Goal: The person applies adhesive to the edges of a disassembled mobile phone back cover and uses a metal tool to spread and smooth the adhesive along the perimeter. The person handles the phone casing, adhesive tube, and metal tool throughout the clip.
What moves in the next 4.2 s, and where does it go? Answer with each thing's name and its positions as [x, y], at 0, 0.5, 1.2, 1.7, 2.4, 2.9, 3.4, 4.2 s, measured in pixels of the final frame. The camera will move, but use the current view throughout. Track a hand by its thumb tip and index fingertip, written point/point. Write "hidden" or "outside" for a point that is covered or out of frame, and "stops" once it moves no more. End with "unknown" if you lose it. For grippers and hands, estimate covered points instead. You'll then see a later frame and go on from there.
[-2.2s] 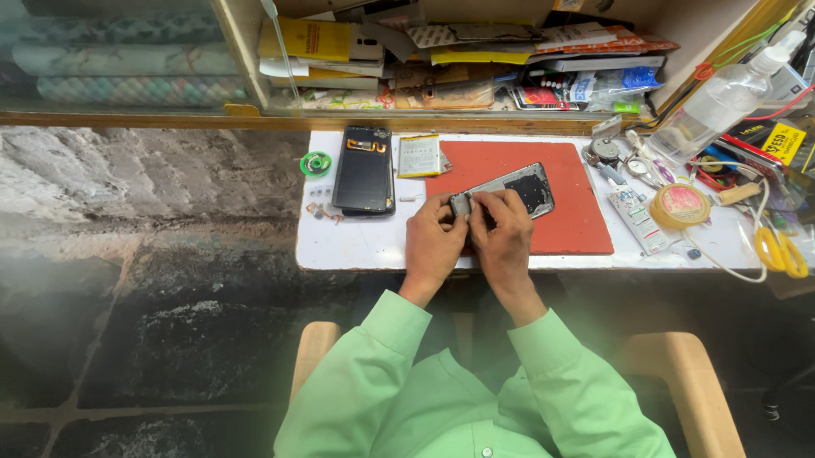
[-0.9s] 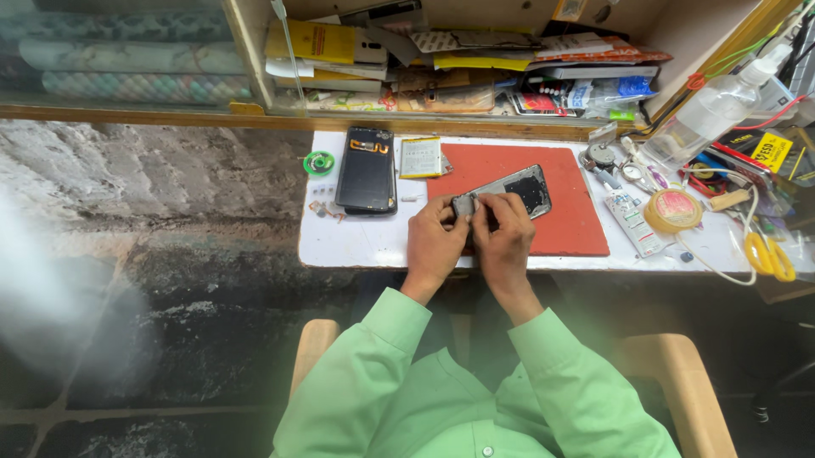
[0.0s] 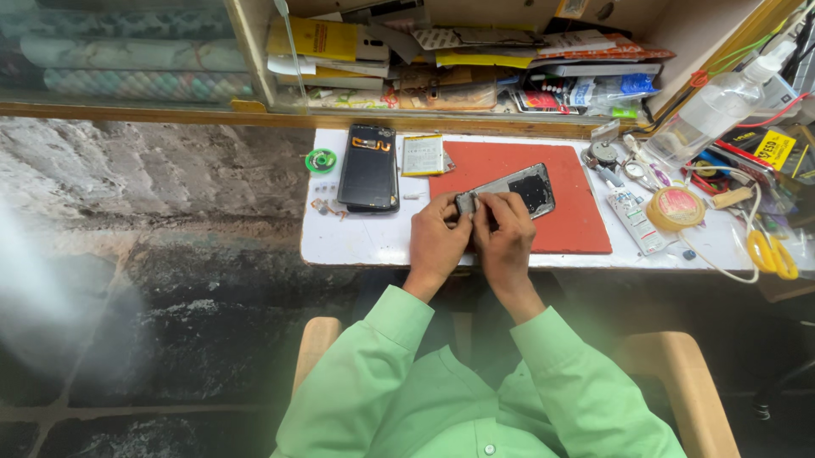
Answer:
left hand: [469, 211]/[464, 195] [469, 210]/[465, 196] [470, 211]/[468, 195] [471, 208]/[470, 200] [464, 209]/[459, 195] [450, 204]/[453, 184] [463, 228]/[453, 175] [470, 230]/[448, 175]
right hand: [479, 204]/[482, 196] [481, 201]/[485, 193] [477, 203]/[480, 194] [479, 202]/[483, 193] [560, 183]/[563, 184] [568, 193]/[565, 191] [572, 194]/[570, 192] [573, 195]/[572, 192]

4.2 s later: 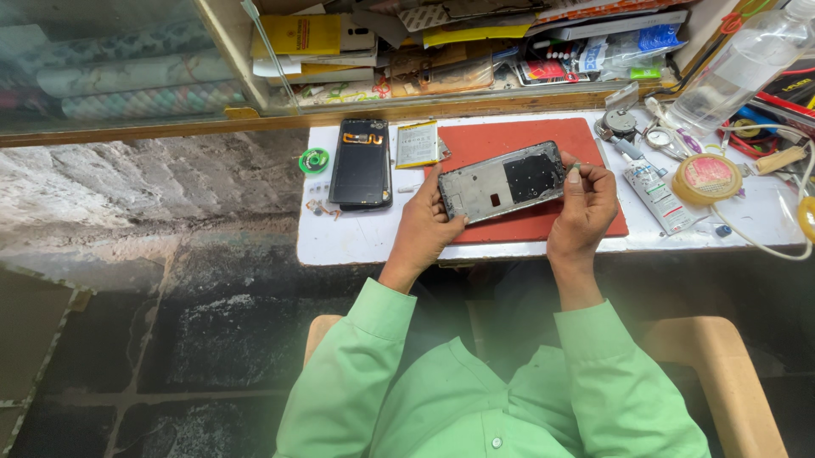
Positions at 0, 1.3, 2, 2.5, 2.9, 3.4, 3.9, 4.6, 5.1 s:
grey phone frame with black patch: [502, 183] [488, 190] [488, 189] [489, 190] stops
small flat metal blade: [570, 165] [553, 173] [553, 172] [552, 172] [552, 171] [551, 172] [552, 172] hidden hidden
left hand: [465, 218]/[439, 162] [440, 181]/[444, 179] [440, 181]/[444, 178] [441, 183]/[444, 178] [443, 183]/[445, 180] [443, 183]/[444, 181] [442, 185]/[445, 182] [445, 187]/[451, 176] [433, 186]/[455, 175]
right hand: [574, 171]/[573, 168] [559, 176]/[559, 174] [559, 176]/[559, 176] [559, 176]/[559, 173] [558, 176]/[556, 174] [558, 175]/[556, 173] [558, 176]/[556, 174] [551, 171]/[551, 175] [545, 172]/[546, 176]

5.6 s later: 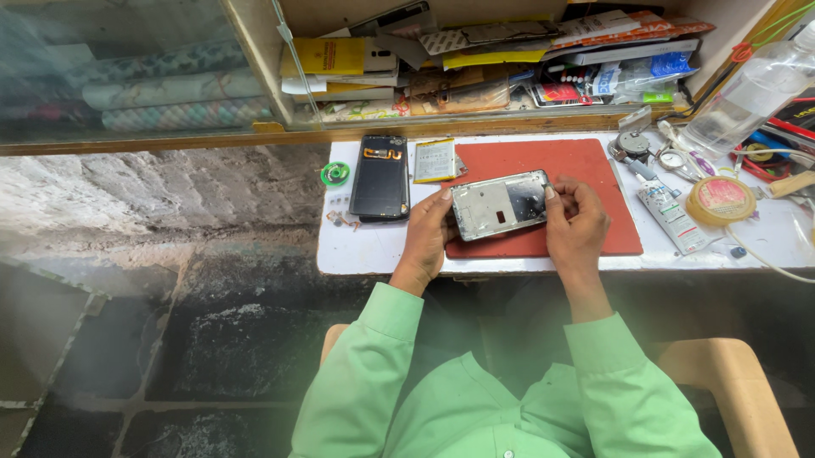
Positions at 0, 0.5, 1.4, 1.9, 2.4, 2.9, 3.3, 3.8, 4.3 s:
left hand: [448, 193]/[467, 190] [476, 214]/[478, 197] [477, 211]/[481, 206] [478, 208]/[484, 204] [479, 209]/[483, 206] [478, 209]/[484, 206] [475, 218]/[475, 196] [473, 220]/[469, 191] [467, 226]/[456, 191]
right hand: [551, 189]/[556, 190] [492, 205]/[495, 197] [475, 204]/[476, 195] [476, 203]/[480, 195] [478, 204]/[481, 197] [478, 204]/[480, 198] [503, 196]/[509, 187] [580, 189]/[588, 189] [744, 178]/[751, 171]

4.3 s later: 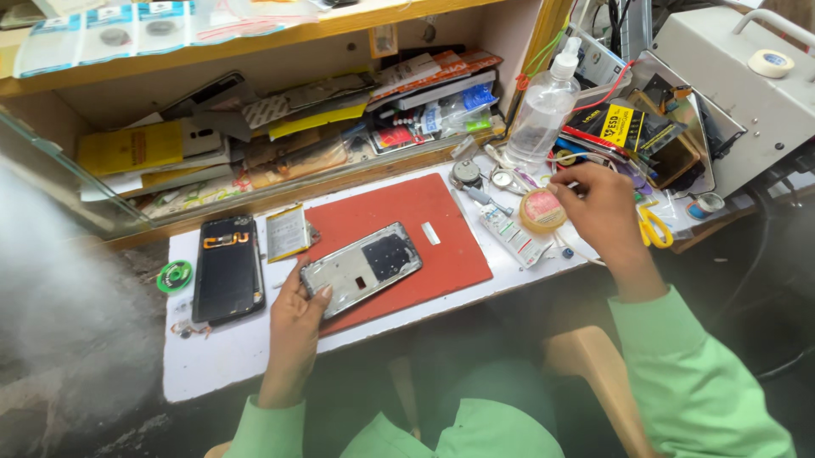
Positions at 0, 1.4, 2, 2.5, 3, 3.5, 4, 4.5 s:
small metal nippers: hidden hidden [498, 136] [504, 149] [511, 109] [475, 233] [349, 270] [350, 264]
white cable: [587, 261] [587, 261] [587, 261] [587, 261] [528, 191] [586, 226] stops
left hand: [329, 292]/[312, 256] [330, 287]/[315, 255] [329, 287]/[315, 254] [330, 289]/[315, 255] [331, 289]/[318, 255] [330, 285]/[315, 251] [326, 281]/[325, 259] [327, 279]/[331, 264]
right hand: [548, 189]/[552, 181] [498, 170]/[484, 158] [509, 166]/[494, 164] [502, 158]/[494, 150] [522, 121]/[520, 115] [479, 252]/[479, 250] [387, 279]/[376, 279] [382, 272]/[367, 275]

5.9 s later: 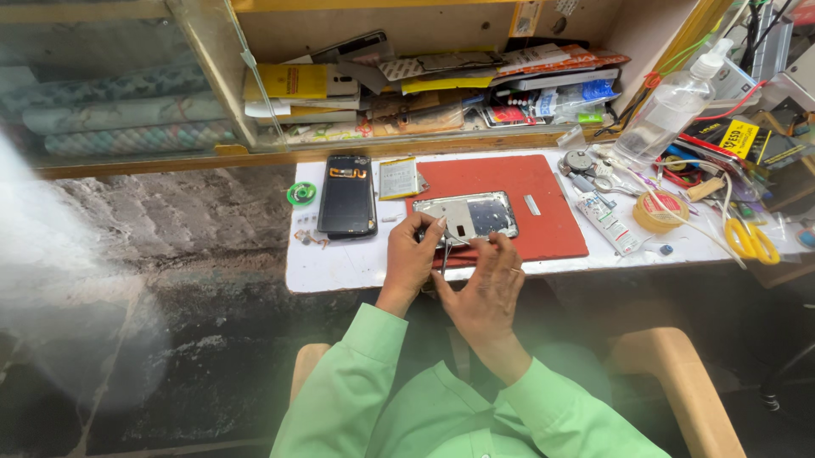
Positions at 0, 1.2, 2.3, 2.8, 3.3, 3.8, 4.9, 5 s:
small metal nippers: [450, 244] [466, 218] [458, 209] [465, 230] [514, 254] [477, 221] [447, 209] [447, 210]
left hand: [444, 220]/[442, 231] [444, 225]/[447, 214] [452, 231]/[440, 202] [452, 229]/[434, 197] stops
right hand: [436, 273]/[475, 239] [490, 239]/[482, 223] [472, 233]/[477, 226] [484, 225]/[487, 221] [534, 261]/[529, 267] [477, 225]/[488, 230] [450, 222]/[460, 219] [450, 220]/[460, 219]

